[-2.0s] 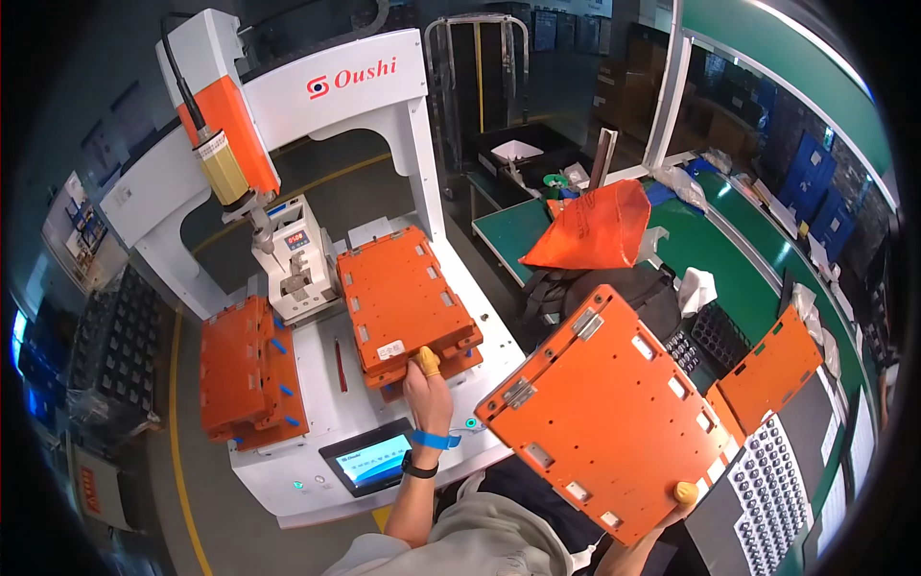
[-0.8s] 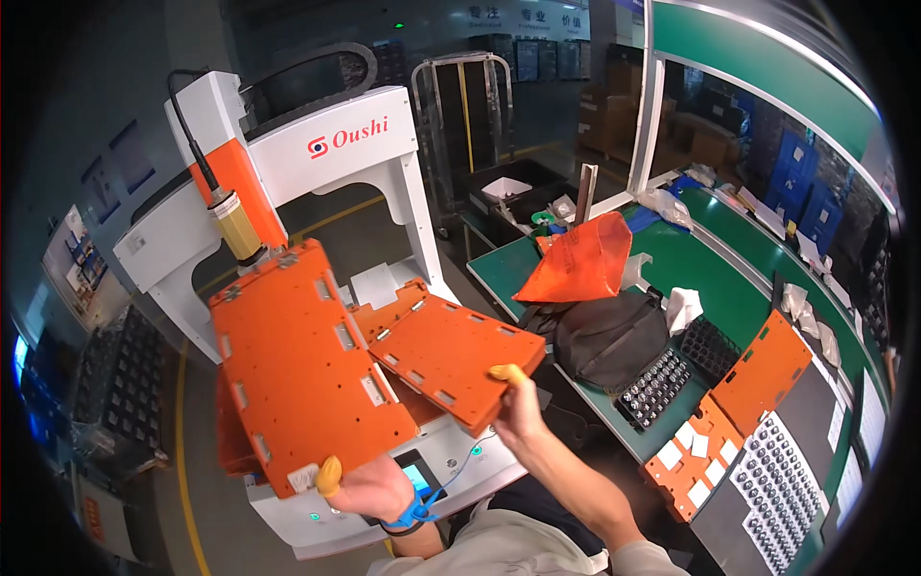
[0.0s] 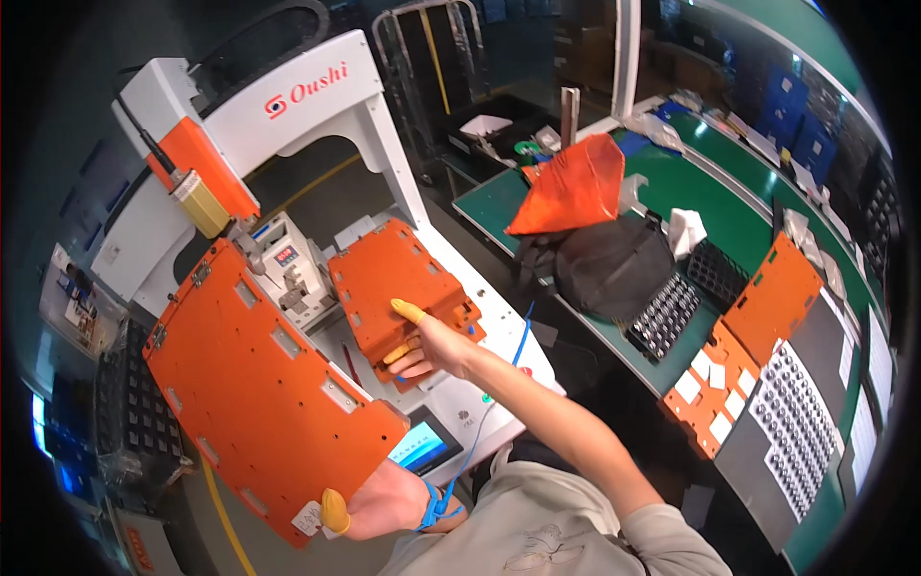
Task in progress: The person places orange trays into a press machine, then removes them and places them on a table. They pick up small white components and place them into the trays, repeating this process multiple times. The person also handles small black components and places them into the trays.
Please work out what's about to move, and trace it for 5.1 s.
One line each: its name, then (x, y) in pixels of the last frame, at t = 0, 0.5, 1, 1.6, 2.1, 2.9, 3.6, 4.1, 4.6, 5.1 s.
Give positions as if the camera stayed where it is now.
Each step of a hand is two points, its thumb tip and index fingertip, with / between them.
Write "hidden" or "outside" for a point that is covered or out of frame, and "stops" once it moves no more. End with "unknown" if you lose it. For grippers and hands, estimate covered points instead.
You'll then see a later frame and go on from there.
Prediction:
orange hinged tray with white label: (259, 396) (283, 379) (344, 367) (655, 390) (743, 499) (800, 540) (838, 457) stops
orange hinged tray: (393, 288) (402, 291) (422, 262) stops
small white square plate: (717, 376) (717, 376) (717, 376) (717, 376) (717, 376) (717, 376) (717, 376) (707, 377) (730, 377) (639, 414)
left hand: (305, 497)/(270, 466) (301, 493)/(276, 455) (374, 519)/(348, 474) (522, 419)/(556, 395) (674, 478)/(694, 475) (695, 486)/(682, 512) (664, 504)/(665, 503) (662, 445)/(664, 455) (651, 409)/(654, 421) (630, 388)/(649, 420)
right hand: (396, 302)/(390, 333) (400, 337)/(420, 369) (501, 437)/(497, 413) (524, 455)/(520, 442) (709, 557)/(711, 532) outside outside (696, 383)/(717, 364) (731, 390)/(739, 363) (650, 394)/(642, 382)

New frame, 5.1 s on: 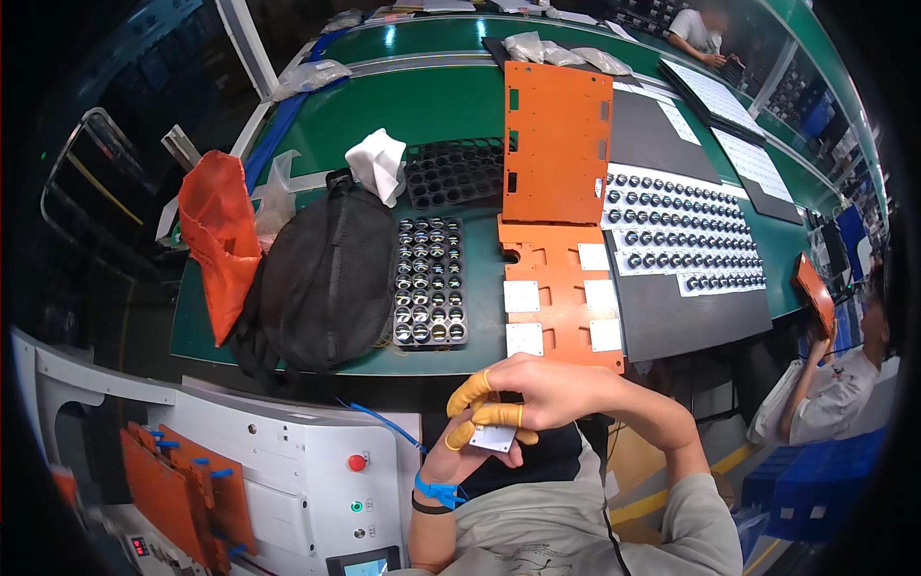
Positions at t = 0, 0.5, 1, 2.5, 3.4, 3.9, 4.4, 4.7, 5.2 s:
small white square plate: (492, 436) (465, 420) (450, 416) (489, 403) (505, 409) (516, 393) (551, 370) (561, 353) (496, 254)
small round black component: hidden hidden (445, 248) (501, 400) (518, 408) (526, 397) (545, 359) (550, 352) hidden
left hand: (455, 417)/(514, 405) (452, 445)/(471, 386) (451, 443)/(440, 385) (510, 420)/(475, 380) (530, 422)/(491, 386) (545, 416)/(521, 390) (548, 381)/(530, 339) (544, 361)/(533, 338) (488, 252)/(472, 250)
right hand: (480, 416)/(459, 407) (448, 265)/(458, 250) (440, 254)/(457, 242) (511, 408)/(506, 397) (531, 424)/(525, 397) (538, 421)/(530, 378) (556, 375)/(558, 342) (560, 362)/(566, 329) (572, 372)/(572, 336)

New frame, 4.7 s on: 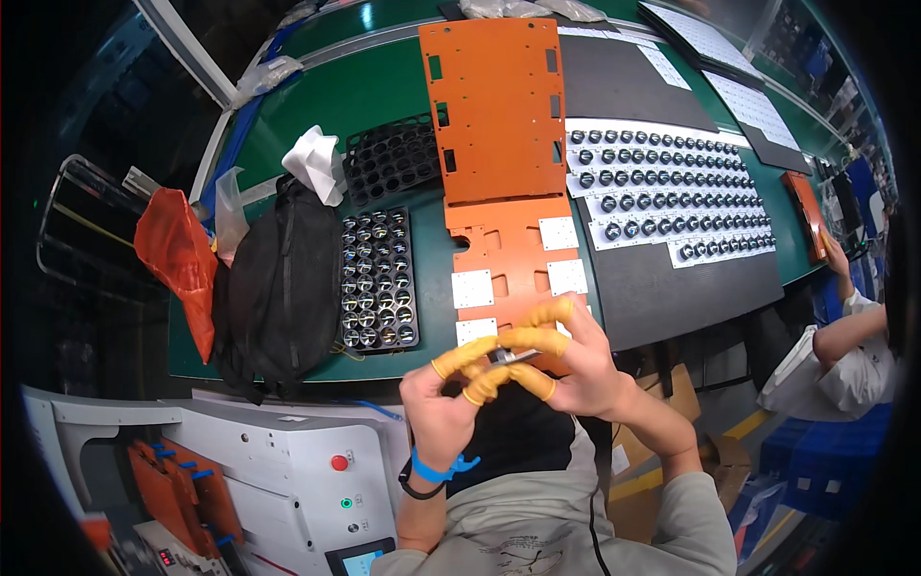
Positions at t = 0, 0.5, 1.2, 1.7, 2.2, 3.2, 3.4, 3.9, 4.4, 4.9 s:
orange hinged tray: (517, 274) (517, 274) (517, 274) (517, 282) (526, 283) (519, 281) (520, 288) (538, 303) (254, 507) outside
small white square plate: (512, 357) (445, 242) (462, 245) (464, 241) hidden hidden hidden hidden hidden hidden
left hand: (495, 366)/(482, 338) (435, 241)/(419, 240) (453, 243)/(437, 252) (455, 243)/(439, 252) (421, 337)/(417, 326) (491, 380)/(464, 351) (501, 392)/(478, 367) (474, 476)/(443, 455) outside outside
right hand: (513, 366)/(511, 333) (533, 373)/(528, 333) (537, 368)/(527, 331) (543, 100)/(563, 87) (589, 303)/(570, 281) (559, 369)/(602, 285) (609, 319)/(607, 280) (623, 364)/(602, 310) outside/(336, 528) outside

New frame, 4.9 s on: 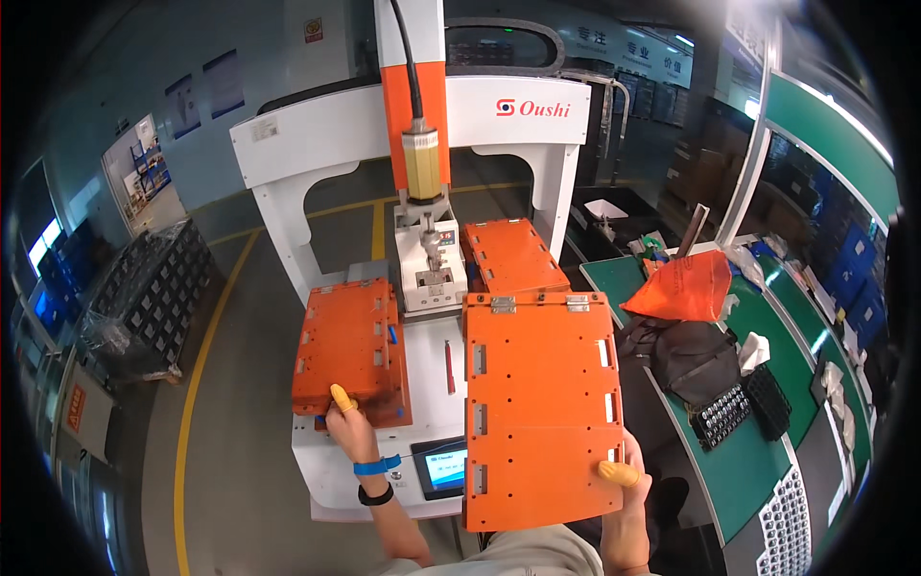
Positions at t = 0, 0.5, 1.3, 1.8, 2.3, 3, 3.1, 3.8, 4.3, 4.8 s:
orange hinged tray: (543, 408) (524, 408) (341, 353) (343, 343) (346, 339) (347, 337) (347, 337) (347, 335) (347, 335) hidden
orange hinged tray: (345, 343) (335, 337) (205, 452) (245, 424) (258, 401) (346, 382) (436, 384) (710, 489) (720, 500) (699, 503)
left hand: (330, 387)/(353, 406) (302, 358)/(304, 342) (237, 547)/(210, 514) (252, 518)/(230, 480) (263, 508)/(235, 468) (335, 552)/(295, 513) (347, 564)/(309, 524) (540, 515)/(578, 485) (627, 496)/(654, 494) (654, 492)/(670, 488)
right hand: (607, 467)/(595, 424) (570, 449)/(565, 415) (366, 349)/(349, 346) (361, 340)/(348, 337) (366, 333)/(365, 335) (375, 445)/(364, 404) (386, 469)/(371, 437) (388, 505)/(376, 497) (575, 511)/(572, 502) (676, 563)/(673, 541)

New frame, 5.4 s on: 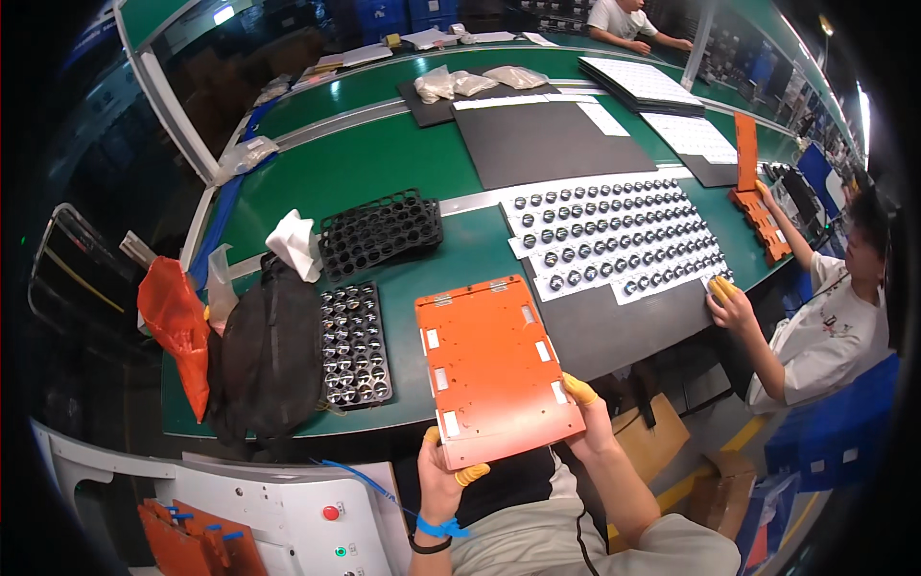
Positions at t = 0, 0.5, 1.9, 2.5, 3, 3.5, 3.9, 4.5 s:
orange hinged tray: (497, 370) (484, 350) (479, 332) stops
white square plate with black component: hidden hidden (510, 286) (510, 286) (510, 284) (527, 300) (615, 312) (619, 327)
white square plate with black component: hidden hidden (525, 320) (525, 320) (525, 320) (553, 340) (594, 319) (587, 334)
left hand: (487, 464)/(460, 429) (474, 439)/(433, 424) (481, 418)/(440, 405) (485, 419)/(442, 407) (484, 418)/(440, 405) (480, 422)/(434, 412) (478, 426)/(430, 411) unknown
right hand: (565, 381)/(542, 372) (518, 439)/(560, 350) (480, 167)/(481, 161) (519, 277)/(539, 263) (523, 280)/(536, 289) (548, 301)/(560, 301) (610, 314)/(622, 316) (617, 338)/(627, 321)

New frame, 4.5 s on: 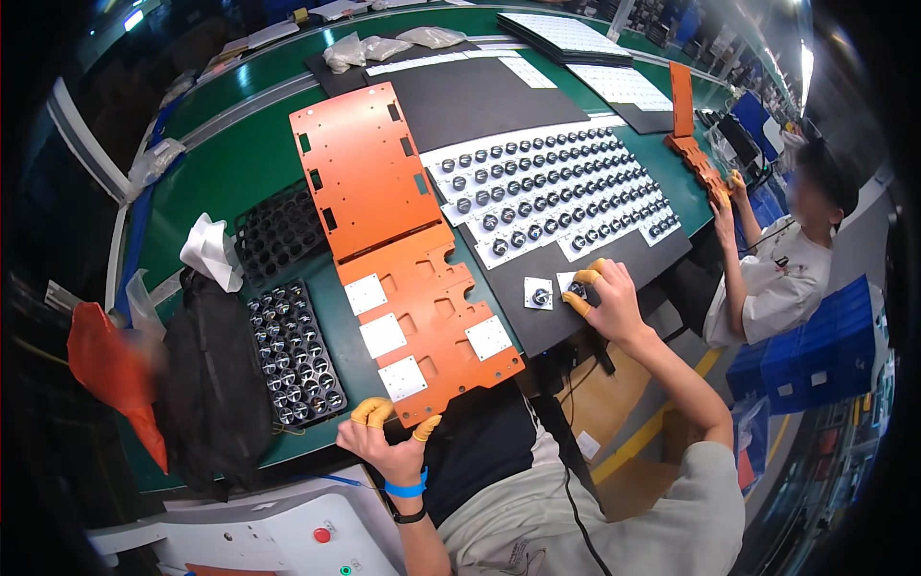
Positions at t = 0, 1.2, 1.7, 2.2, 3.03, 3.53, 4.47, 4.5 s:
white square plate with black component: (576, 287) (554, 252) (535, 257) stops
white square plate with black component: (538, 294) (538, 294) (535, 289) (547, 269) (549, 259) hidden hidden hidden
right hand: (571, 296)/(580, 277) (567, 259)/(563, 233) (546, 296)/(550, 283) (546, 274)/(552, 258) (547, 263)/(552, 246) (494, 333)/(518, 334) (492, 335)/(514, 344) (493, 336)/(514, 345)

